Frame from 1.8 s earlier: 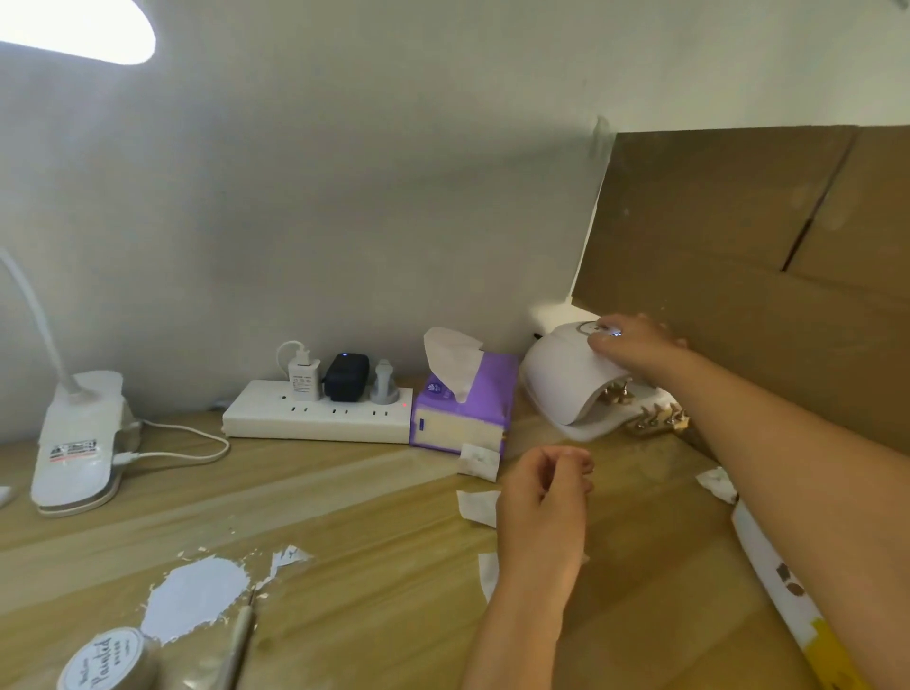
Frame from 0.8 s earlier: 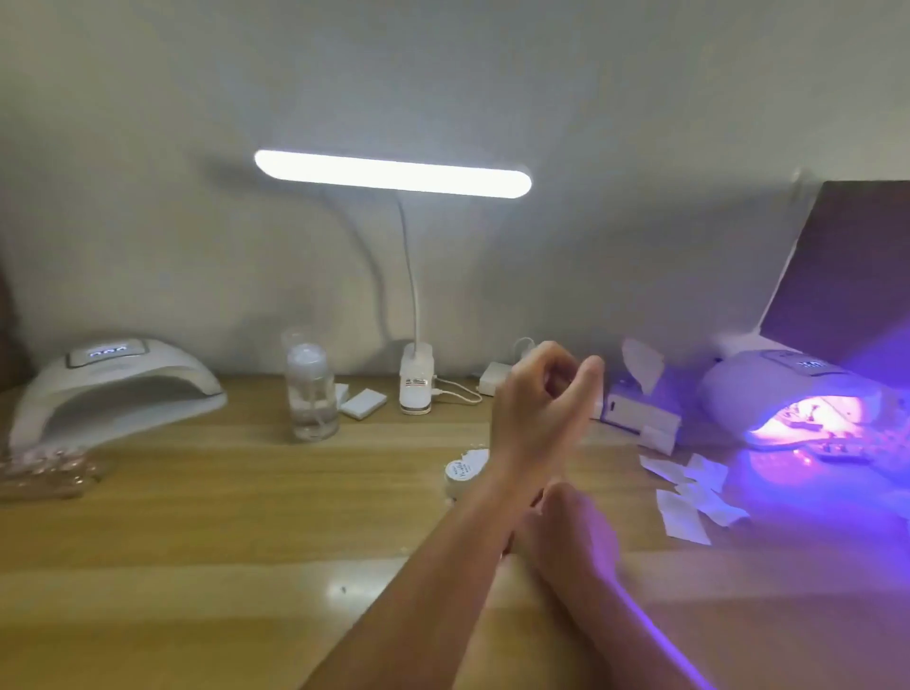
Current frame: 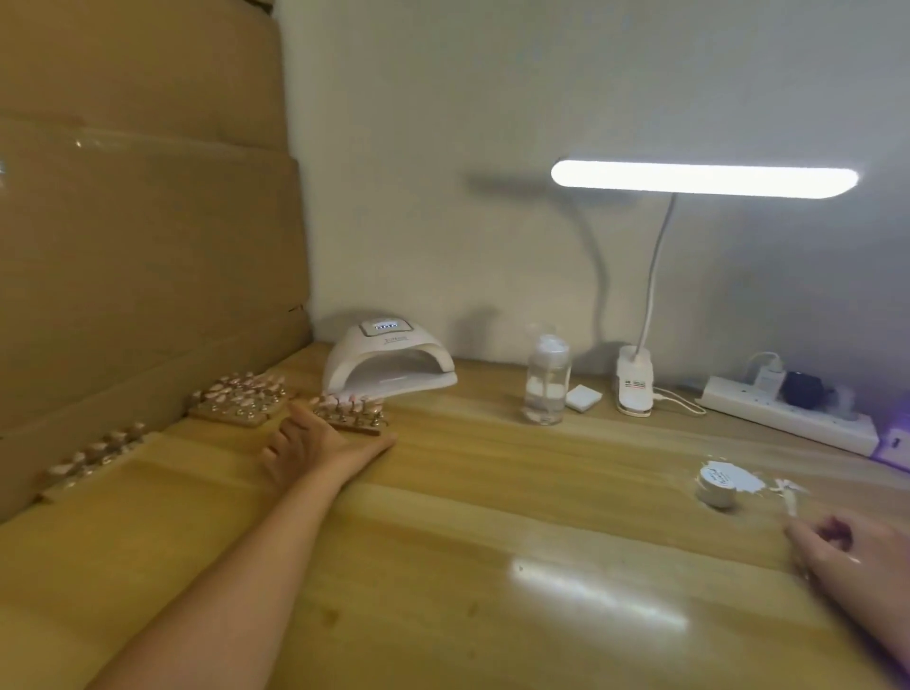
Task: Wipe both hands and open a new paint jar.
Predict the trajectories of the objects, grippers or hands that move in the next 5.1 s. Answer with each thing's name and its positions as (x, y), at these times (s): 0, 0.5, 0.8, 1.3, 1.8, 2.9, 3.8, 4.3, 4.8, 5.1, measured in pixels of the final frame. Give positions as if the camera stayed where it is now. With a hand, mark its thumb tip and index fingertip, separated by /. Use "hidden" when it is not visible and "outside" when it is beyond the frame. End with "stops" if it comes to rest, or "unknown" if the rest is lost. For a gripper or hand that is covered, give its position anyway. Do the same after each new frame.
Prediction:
wooden nail holder strip: (348, 421) (387, 452) (584, 484) (631, 448) (616, 450) (629, 456) (630, 455) (633, 446) stops
white dotting tool: (792, 515) (803, 512) (817, 506) (817, 474) (826, 497) (813, 498) (796, 490) (806, 472) (838, 466) (849, 478)
pink fake nail on metal stand: hidden hidden hidden hidden (551, 447) (568, 453) (567, 444) (612, 435) (667, 491) (668, 492)
left hand: (399, 433)/(290, 409) (423, 462)/(343, 416) (600, 530)/(541, 432) (630, 482)/(588, 429) (578, 454)/(563, 421) (598, 469)/(585, 428) (572, 448)/(573, 447) (612, 440)/(615, 441) (676, 505)/(673, 498) (673, 506)/(674, 497)
right hand: (810, 534)/(824, 536) (811, 510)/(813, 515) (824, 496)/(817, 517) (820, 482)/(821, 507) (820, 492)/(867, 489) (798, 487)/(854, 482) (786, 490)/(785, 480) (801, 474)/(806, 451) (811, 463)/(814, 464) (804, 438)/(775, 438)

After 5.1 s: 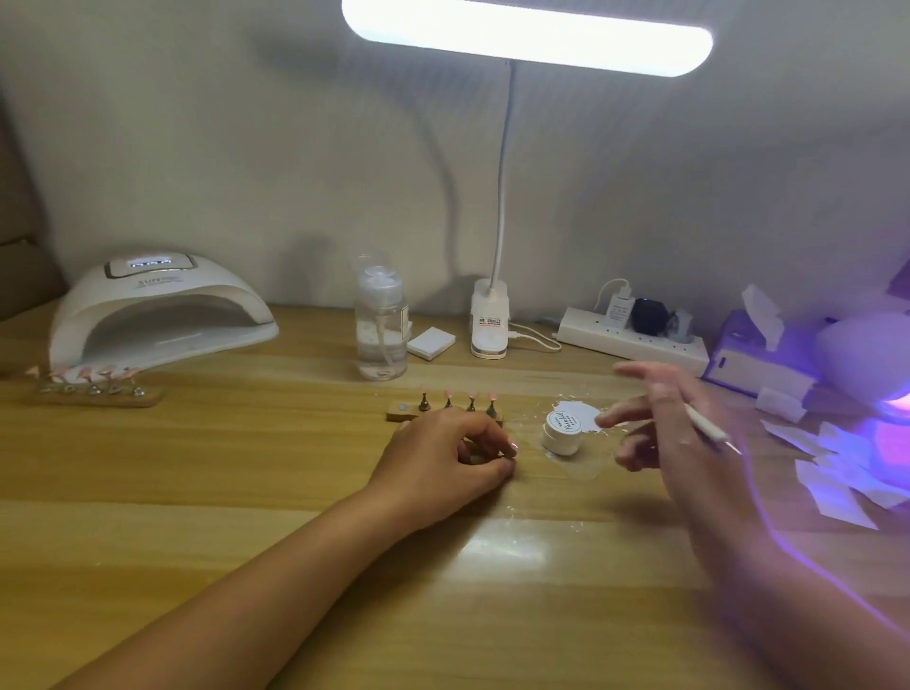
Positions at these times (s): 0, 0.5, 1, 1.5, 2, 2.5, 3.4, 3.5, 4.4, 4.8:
white dotting tool: (690, 414) (604, 431) (604, 431) (617, 468) (594, 468) stops
white wipe pad: hidden hidden hidden hidden hidden hidden (441, 321) (450, 306) (369, 275) (337, 277)
left hand: (515, 464)/(517, 453) (516, 455)/(508, 452) (513, 459)/(507, 437) (529, 472)/(508, 422) (535, 437)/(505, 397) (452, 372)/(433, 390) (276, 321)/(367, 331) (278, 321)/(370, 332) (262, 315)/(345, 322) (258, 261)/(346, 284)
right hand: (648, 371)/(619, 374) (547, 440)/(569, 407) (552, 441)/(572, 401) (635, 451)/(609, 425) (810, 446)/(804, 436) (522, 308)/(514, 307) (454, 307)/(453, 302) (462, 284)/(455, 273) (372, 263)/(380, 282) (353, 292)/(346, 290)

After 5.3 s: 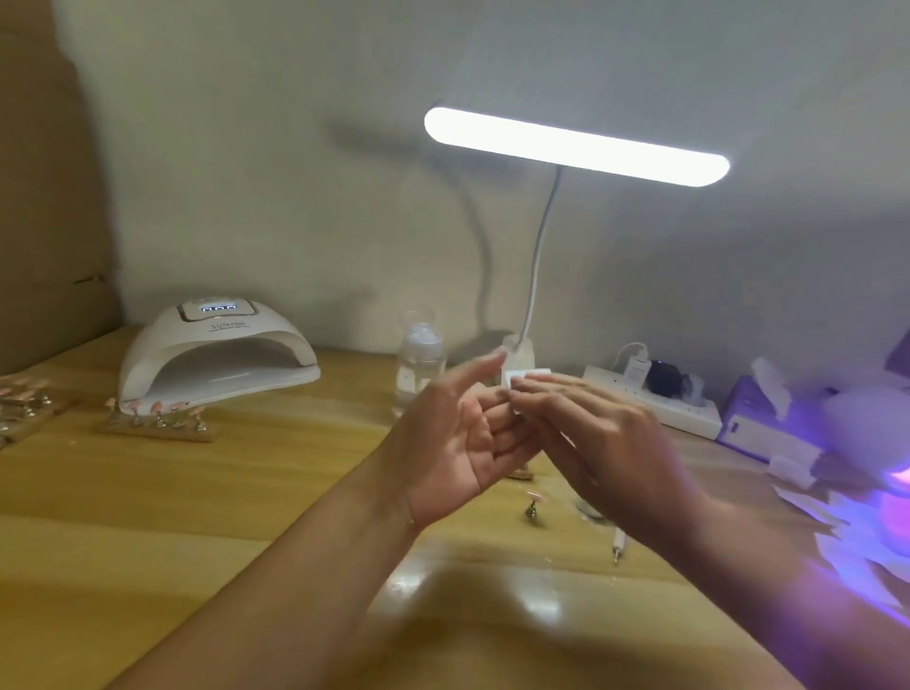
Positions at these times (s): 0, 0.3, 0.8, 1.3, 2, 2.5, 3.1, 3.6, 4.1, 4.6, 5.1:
white wipe pad: (523, 378) (613, 376) (528, 390) (619, 421) (593, 354) (635, 431) (656, 426) (651, 444) (563, 422) (717, 345) hidden
left hand: (511, 355)/(550, 385) (506, 381)/(526, 384) (528, 390)/(533, 387) (589, 449)/(624, 418) (578, 354)/(597, 324) (598, 424)/(620, 412) (616, 429)/(654, 416) (626, 451)/(655, 441) (557, 407)/(582, 400) (456, 387)/(479, 400) (554, 517)/(529, 498)
right hand: (530, 417)/(520, 399) (612, 394)/(598, 382) (509, 450)/(499, 444) (636, 364)/(565, 371) (686, 320)/(553, 327) (525, 435)/(569, 321) (580, 411)/(586, 345) (593, 438)/(627, 319) (551, 413)/(538, 400) (719, 325)/(706, 319) (668, 559)/(637, 537)

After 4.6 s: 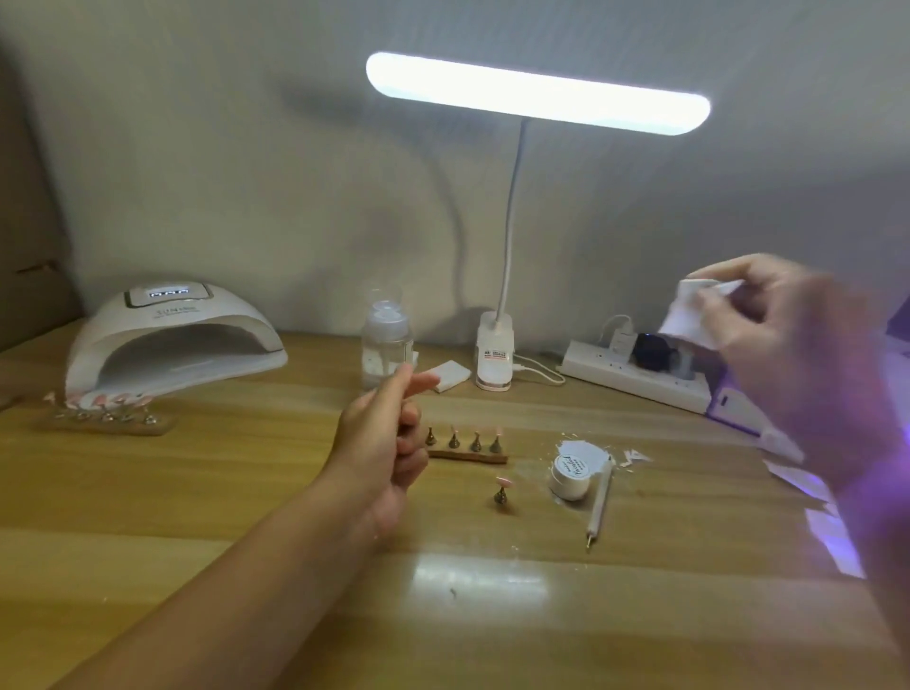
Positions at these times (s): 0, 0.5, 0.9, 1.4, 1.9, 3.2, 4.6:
white dotting tool: (600, 501) (600, 501) (615, 471) (639, 442) (646, 423) (595, 401) (615, 429)
small white paint jar: (570, 481) (570, 481) (570, 481) (570, 481) (578, 450) (556, 435) (574, 449)
white printed jar lid: (572, 467) (572, 467) (572, 467) (572, 467) (578, 443) (560, 424) (582, 439)
clear plastic sheet with white paint: (586, 458) (586, 458) (586, 458) (586, 458) (555, 443) (588, 456) (588, 456)
left hand: (414, 367)/(440, 381) (522, 502)/(497, 483) (520, 493)/(506, 491) (525, 497)/(518, 499) (550, 499)/(524, 460) (575, 463)/(557, 428) (588, 473)/(590, 461)
right hand: (699, 288)/(686, 282) (645, 543)/(611, 522) (625, 488)/(620, 499) (566, 446)/(571, 435) (559, 446)/(587, 427) (538, 430)/(570, 422) (561, 420)/(593, 446)

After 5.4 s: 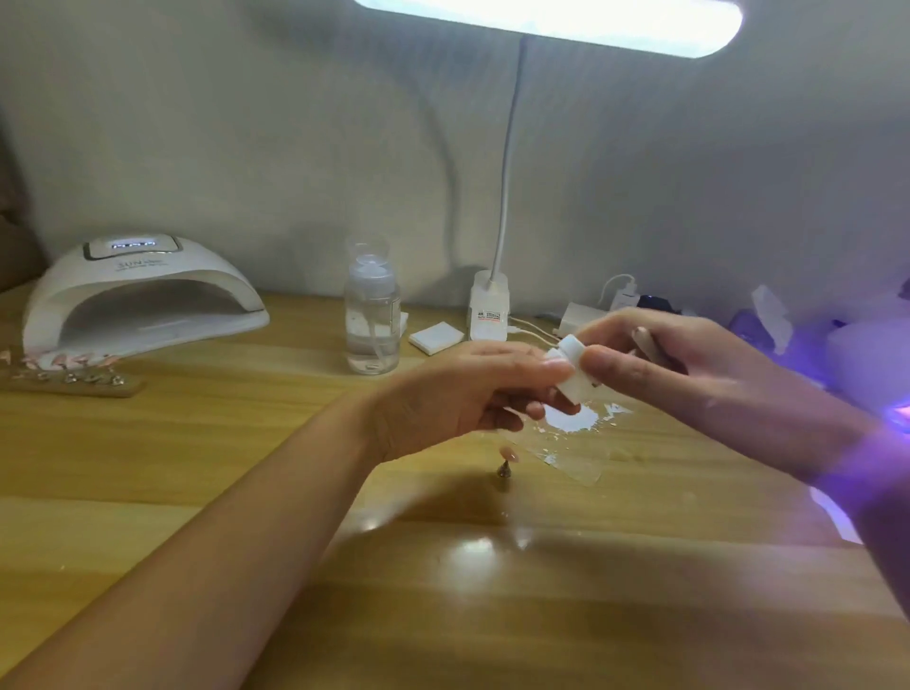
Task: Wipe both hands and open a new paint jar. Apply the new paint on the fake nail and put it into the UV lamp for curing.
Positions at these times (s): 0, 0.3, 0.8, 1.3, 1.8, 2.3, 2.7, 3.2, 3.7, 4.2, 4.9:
white dotting tool: (648, 346) (646, 351) (655, 373) (654, 414) (699, 345) (692, 391) (679, 360) (631, 380) (642, 392) (606, 395) (620, 393)
small white paint jar: (572, 374) (569, 377) (559, 408) (559, 419) (568, 421) (557, 435) (552, 446) stops
white printed jar lid: (580, 357) (587, 366) (620, 409) (636, 448) (663, 432) (657, 430) (666, 425) (679, 418) (691, 410) stops
left hand: (568, 368)/(580, 385) (587, 413)/(565, 368) (567, 430)/(567, 401) (577, 449)/(556, 404) (587, 432)/(567, 416) (574, 451)/(561, 421) (565, 459)/(554, 412) (509, 499)/(501, 438) (507, 463)/(506, 459) (517, 467)/(524, 462) (519, 472)/(521, 469)
right hand: (585, 355)/(564, 369) (581, 369)/(610, 393) (614, 427)/(620, 396) (631, 466)/(615, 434) (642, 366)/(647, 375) (649, 425)/(671, 444) (689, 283)/(633, 371) (593, 354)/(585, 387) (593, 373)/(610, 406) (559, 388)/(573, 420) (575, 376)/(590, 411)

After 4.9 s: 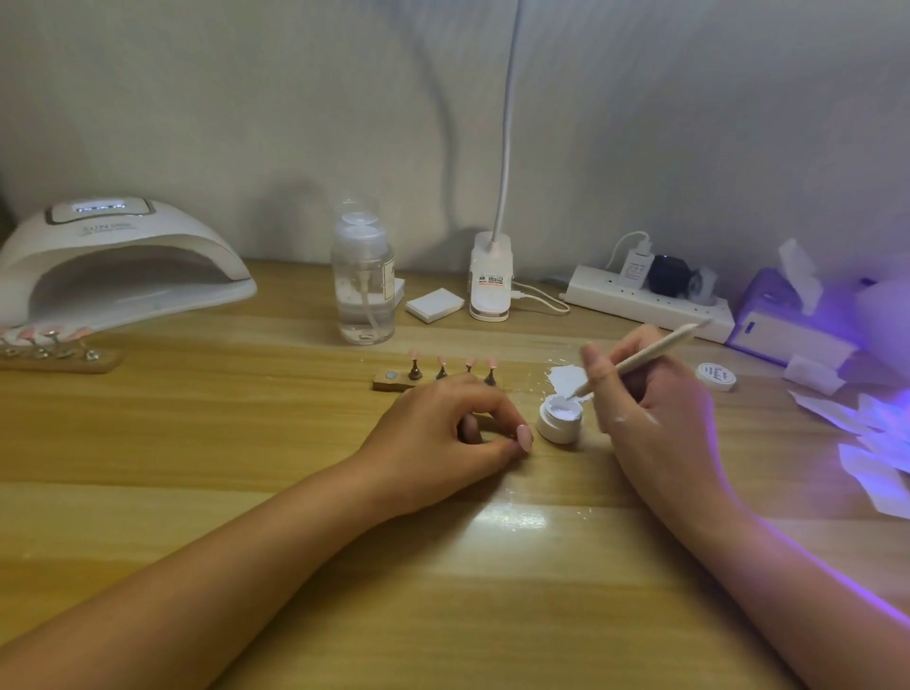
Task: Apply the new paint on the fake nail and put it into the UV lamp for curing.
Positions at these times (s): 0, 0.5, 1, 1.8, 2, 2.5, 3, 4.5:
white dotting tool: (637, 359) (671, 424) (636, 429) (636, 430) (634, 430) (636, 430) (635, 431) (680, 408)
right hand: (587, 341)/(603, 378) (578, 388)/(602, 399) (555, 415)/(581, 428) (548, 410)/(580, 428) (546, 411)/(577, 429) (547, 412)/(578, 426) (548, 411)/(578, 428) (604, 395)/(625, 411)

